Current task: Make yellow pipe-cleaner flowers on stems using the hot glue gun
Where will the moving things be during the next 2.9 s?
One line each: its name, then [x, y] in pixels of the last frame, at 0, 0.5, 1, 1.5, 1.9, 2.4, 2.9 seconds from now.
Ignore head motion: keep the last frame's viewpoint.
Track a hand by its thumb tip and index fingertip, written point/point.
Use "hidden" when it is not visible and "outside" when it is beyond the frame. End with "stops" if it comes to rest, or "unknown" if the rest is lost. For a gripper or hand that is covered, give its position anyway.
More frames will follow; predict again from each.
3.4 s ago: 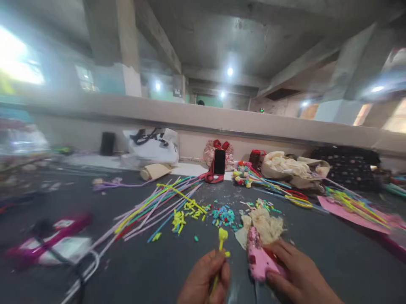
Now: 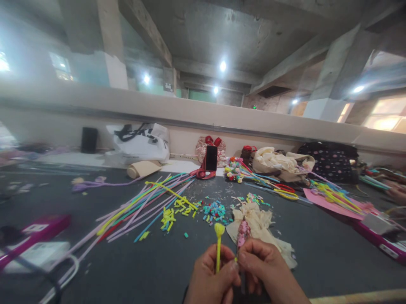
yellow pipe-cleaner flower on stem: [219, 247] [224, 246] [230, 254] [237, 266] [243, 276] [244, 280] [243, 281]
short yellow pipe-cleaner piece: [236, 260] [238, 260] [240, 270] [244, 270] [249, 262] [251, 273] [251, 274]
left hand: [240, 261]/[233, 260] [237, 267]/[237, 267] [241, 277]/[242, 283] unknown
right hand: [235, 251]/[240, 268] [244, 262]/[240, 258] [248, 273]/[245, 280] [251, 263]/[251, 273] [251, 255]/[252, 265] [249, 263]/[247, 272] [249, 266]/[246, 277]

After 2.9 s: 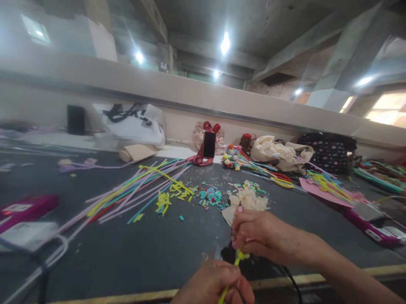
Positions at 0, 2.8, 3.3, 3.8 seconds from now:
yellow pipe-cleaner flower on stem: [237, 262] hidden [204, 236] [210, 245]

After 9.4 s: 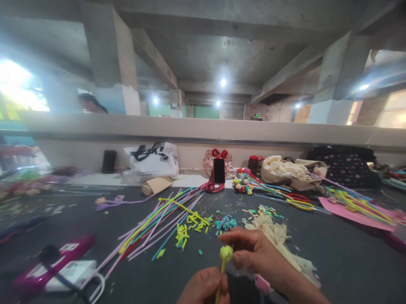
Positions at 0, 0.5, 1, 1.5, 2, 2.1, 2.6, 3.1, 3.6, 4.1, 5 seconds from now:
yellow pipe-cleaner flower on stem: hidden [228, 268] [193, 260] [166, 254] [168, 261] [167, 261] [168, 259] [171, 257] [212, 243] [218, 243] [220, 246]
short yellow pipe-cleaner piece: hidden hidden hidden hidden hidden hidden hidden [199, 227] [224, 235] [224, 247] [225, 252]
right hand: [232, 264]/[221, 243] [230, 263]/[224, 257] [236, 241]/[232, 239] [218, 241]/[219, 247] [199, 224]/[195, 226] [193, 226]/[193, 225] [186, 231]/[186, 226] [203, 236]/[198, 240] [223, 238]/[223, 237] [224, 247]/[226, 250] [225, 248]/[228, 258]

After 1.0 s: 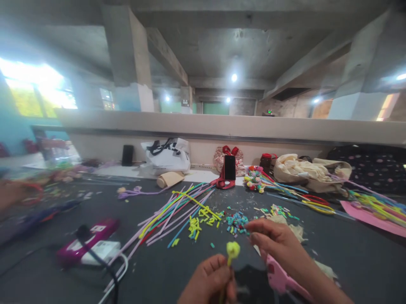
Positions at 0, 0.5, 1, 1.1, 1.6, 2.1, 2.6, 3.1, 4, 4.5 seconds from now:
yellow pipe-cleaner flower on stem: [207, 251] [180, 243] [183, 249] [182, 249] [183, 247] [186, 246] [225, 236] [231, 237] stops
short yellow pipe-cleaner piece: hidden hidden hidden hidden hidden [211, 221] [237, 230] [237, 241] [238, 246] [237, 246]
right hand: [250, 238]/[245, 234] [230, 235]/[231, 241] [211, 218]/[206, 219] [205, 220]/[205, 219] [198, 224]/[198, 219] [215, 230]/[210, 233] [237, 233]/[236, 232] [237, 242]/[239, 244] [238, 243]/[241, 253] [236, 242]/[239, 253]

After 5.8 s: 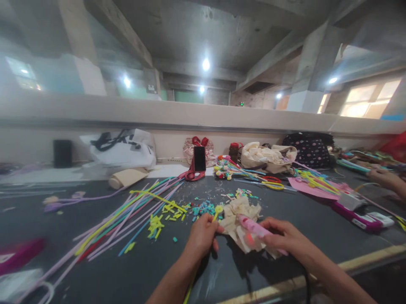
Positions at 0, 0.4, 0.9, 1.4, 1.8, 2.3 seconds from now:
yellow pipe-cleaner flower on stem: [214, 220] [215, 218] [223, 212] [223, 222] [221, 216] [215, 219]
pink hot glue gun: [260, 232] [279, 214] [264, 215] [252, 222] [285, 213] [279, 229]
beige scrap cloth: [241, 223] [247, 224] [247, 227] [242, 234] [242, 227] [242, 227]
left hand: [218, 224]/[217, 227] [220, 223]/[217, 227] [230, 204]/[226, 206] [230, 211]/[228, 213] [228, 211]/[225, 215] [221, 221]/[220, 231]
right hand: [264, 237]/[259, 237] [281, 217]/[273, 222] [266, 224]/[262, 221] [256, 234]/[253, 232] [286, 217]/[275, 221] [278, 233]/[264, 242]

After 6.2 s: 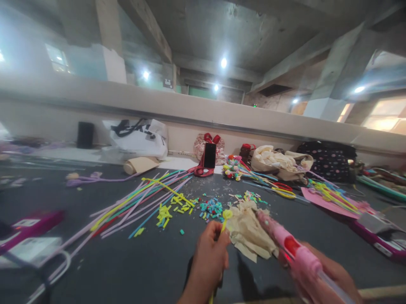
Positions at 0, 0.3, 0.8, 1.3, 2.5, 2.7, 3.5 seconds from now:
yellow pipe-cleaner flower on stem: [224, 226] [224, 224] [222, 223] [230, 227] [243, 242] [244, 244] [244, 245]
pink hot glue gun: [293, 249] [268, 245] [252, 243] [259, 251] stops
left hand: [229, 230]/[228, 238] [229, 226]/[227, 237] [228, 225]/[226, 237] [236, 232]/[233, 242] [247, 250]/[250, 268] [251, 252]/[250, 271] [245, 258]/[252, 268]
right hand: [292, 266]/[283, 262] [277, 259]/[272, 238] [259, 257]/[254, 240] [251, 244]/[246, 242] [260, 238]/[263, 248] [257, 239]/[259, 247] [252, 237]/[252, 244]

